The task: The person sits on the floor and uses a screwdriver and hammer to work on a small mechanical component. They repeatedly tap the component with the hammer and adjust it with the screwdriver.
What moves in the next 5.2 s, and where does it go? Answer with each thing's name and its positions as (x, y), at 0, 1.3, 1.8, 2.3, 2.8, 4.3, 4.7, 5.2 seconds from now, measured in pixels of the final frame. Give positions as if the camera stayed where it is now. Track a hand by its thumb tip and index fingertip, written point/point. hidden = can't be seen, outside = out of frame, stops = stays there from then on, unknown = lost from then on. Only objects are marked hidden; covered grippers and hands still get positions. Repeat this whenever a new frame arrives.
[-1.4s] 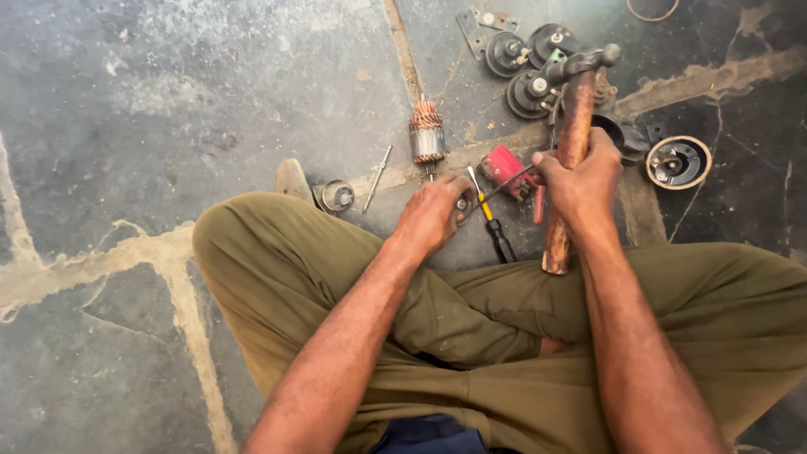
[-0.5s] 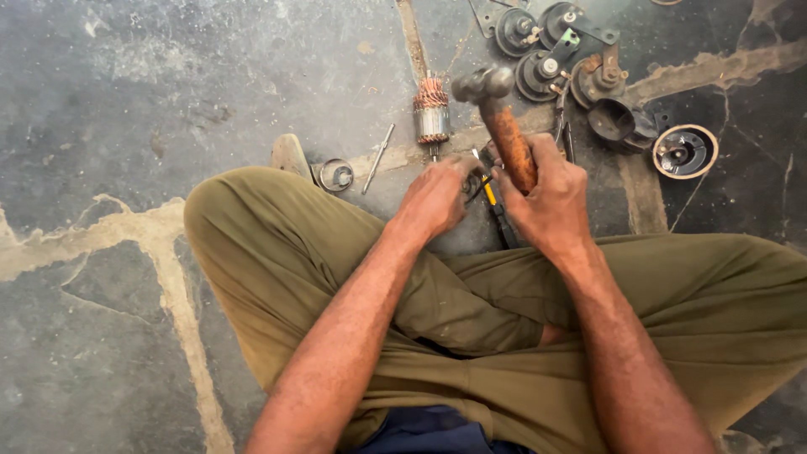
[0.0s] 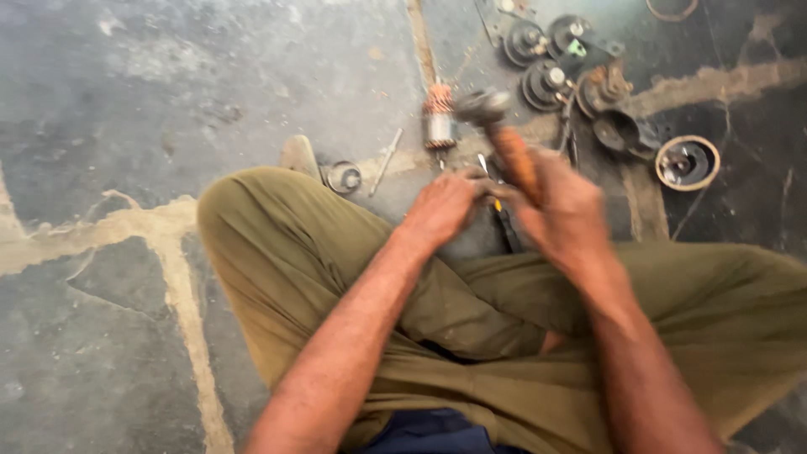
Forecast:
ball-peen hammer with wooden handle: (520, 164) (573, 210) (616, 217) (529, 176) (573, 145) (506, 177) (531, 160) (599, 190)
thin dark metal screwdriver: (494, 187) (496, 179) (498, 182) (499, 180) (514, 183) (479, 198) (486, 182) (489, 188)
left hand: (481, 197)/(495, 183) (487, 193)/(499, 185) (491, 194)/(494, 189) (490, 200)/(500, 190) (482, 209)/(499, 176) (486, 213)/(492, 177) (493, 199)/(488, 189) (498, 200)/(490, 187)
right hand: (503, 183)/(535, 141) (565, 244)/(592, 169) (594, 229)/(651, 159) (498, 187)/(538, 185) (545, 148)/(552, 140) (491, 187)/(505, 162) (495, 185)/(522, 146) (564, 201)/(605, 157)

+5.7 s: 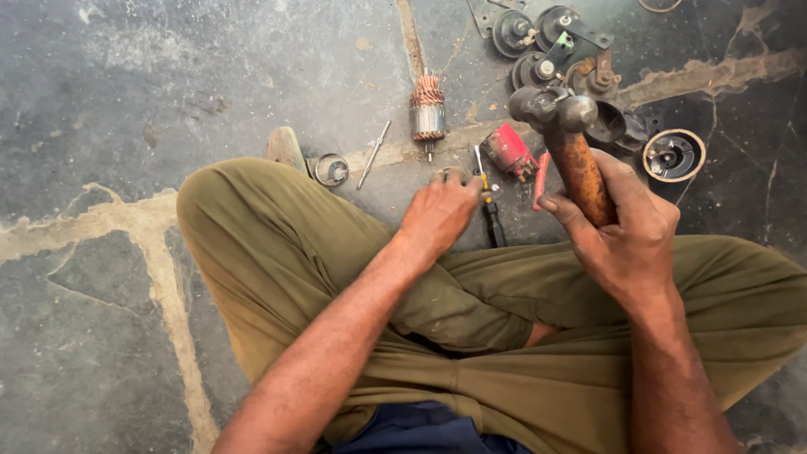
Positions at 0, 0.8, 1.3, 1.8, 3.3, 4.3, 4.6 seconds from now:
ball-peen hammer with wooden handle: (585, 184) (568, 209) (587, 184) (601, 187) (541, 174) (490, 170) (524, 164)
left hand: (471, 196)/(471, 183) (470, 195)/(466, 192) (468, 196)/(462, 198) (475, 192)/(466, 188) (468, 189)/(455, 194) (471, 207)/(437, 171) (470, 195)/(469, 155)
right hand: (543, 195)/(581, 144) (552, 234)/(586, 164) (556, 207)/(595, 145) (564, 208)/(613, 141) (511, 188)/(537, 148) (475, 173)/(482, 147) (504, 167)/(519, 140)

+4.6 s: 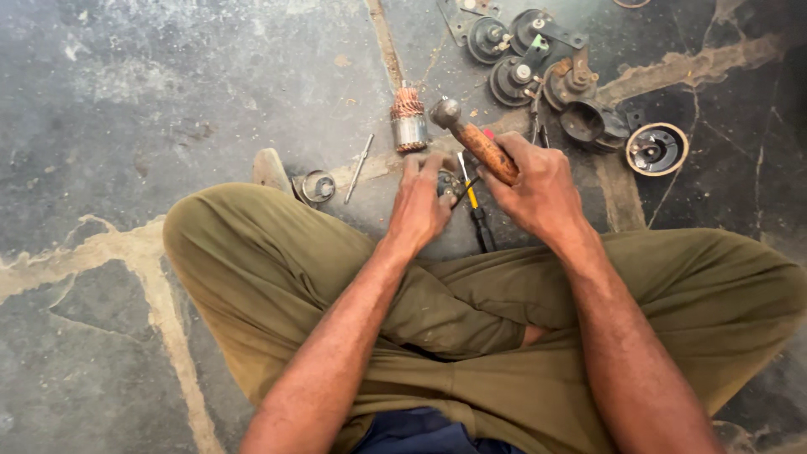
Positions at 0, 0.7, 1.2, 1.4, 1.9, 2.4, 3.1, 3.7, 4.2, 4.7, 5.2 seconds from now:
ball-peen hammer with wooden handle: (502, 166) (590, 163) (547, 177) (529, 193) (517, 203) (568, 195) (522, 195) (536, 185) (511, 151) (540, 138) (509, 158)
thin dark metal screwdriver: (468, 188) (459, 162) (463, 162) (468, 168) (468, 177) (465, 173) (463, 173) (463, 169) (480, 183) (492, 169) (475, 177)
small round metal component: (446, 188) (445, 159) (449, 161) (452, 164) (452, 168) (449, 167) (449, 168) (451, 172) (455, 186) (448, 190) (448, 190)
left hand: (456, 199)/(450, 160) (464, 175)/(460, 164) (468, 174)/(458, 165) (472, 178)/(463, 167) (471, 183)/(461, 174) (470, 183)/(459, 173) (471, 182)/(462, 173) (468, 181)/(457, 164) (460, 200)/(459, 176) (452, 198)/(447, 171) (446, 198)/(450, 172)
right hand: (482, 171)/(495, 143) (546, 178)/(606, 107) (521, 197)/(557, 125) (515, 212)/(537, 140) (505, 222)/(524, 155) (544, 205)/(589, 141) (504, 212)/(533, 146) (509, 196)/(551, 143) (492, 152)/(516, 130) (528, 141)/(544, 120) (488, 158)/(507, 135)

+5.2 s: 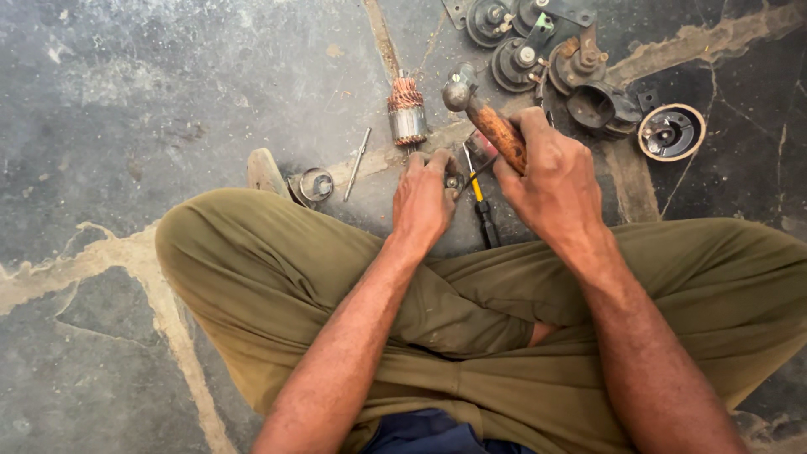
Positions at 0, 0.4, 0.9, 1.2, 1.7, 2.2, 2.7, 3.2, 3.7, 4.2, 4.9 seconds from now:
ball-peen hammer with wooden handle: (514, 151) (509, 156) (500, 165) (501, 156) (556, 197) (557, 184) (600, 173) (653, 184) (637, 192) (543, 147) (551, 146)
thin dark metal screwdriver: (478, 173) (472, 178) (471, 179) (462, 175) (470, 171) (468, 161) (471, 167) (475, 168) (473, 165) (463, 164) (481, 179)
left hand: (449, 191)/(452, 164) (448, 189)/(449, 164) (473, 187)/(466, 163) (472, 180)/(470, 169) (475, 180)/(472, 172) (470, 180)/(469, 173) (475, 179)/(471, 174) (469, 176)/(470, 167) (466, 176)/(470, 164) (468, 173)/(464, 160) (456, 178)/(466, 162)
right hand: (492, 151)/(513, 127) (494, 159)/(505, 129) (483, 169)/(497, 136) (472, 169)/(490, 124) (523, 212)/(564, 131) (537, 210)/(580, 138) (559, 193)/(623, 118) (616, 210)/(679, 143) (591, 197)/(656, 131) (517, 145)/(523, 91) (517, 172)/(517, 168)

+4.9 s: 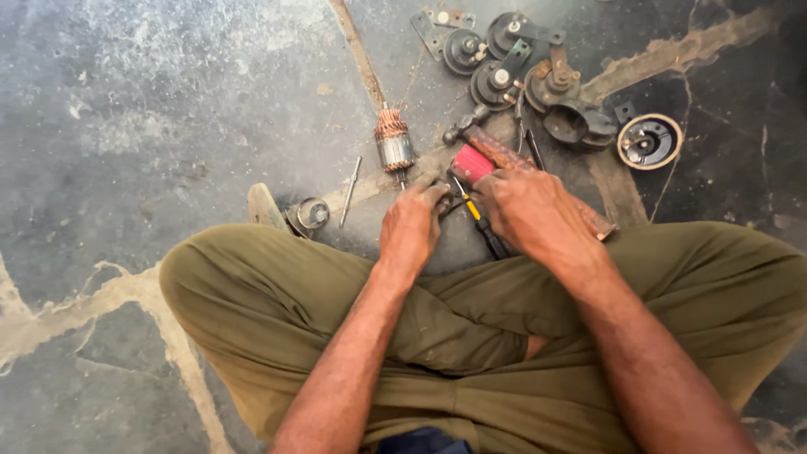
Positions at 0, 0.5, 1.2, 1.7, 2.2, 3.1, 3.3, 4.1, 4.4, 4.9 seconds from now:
thin dark metal screwdriver: (459, 203) (476, 208) (480, 214) (461, 195) (452, 201) (451, 195) (445, 197) hidden hidden hidden
small round metal component: (440, 202) (436, 204) (445, 211) (439, 197) (435, 197) (447, 192) (444, 194) (415, 224) stops
left hand: (436, 203)/(445, 187) (433, 200)/(440, 182) (437, 214)/(426, 176) (433, 210)/(437, 174) (431, 211)/(436, 172) (438, 187)/(444, 168) (440, 191)/(447, 174) (318, 446)/outside (325, 431)/(321, 443) (304, 404)/(323, 405)
right hand: (491, 195)/(491, 191) (518, 208)/(524, 205) (500, 211)/(507, 202) (478, 189)/(482, 183) (469, 198)/(472, 189) (458, 207)/(461, 198) (453, 201)/(456, 194) (451, 212)/(460, 204) (465, 208)/(470, 197) (466, 211)/(468, 194)

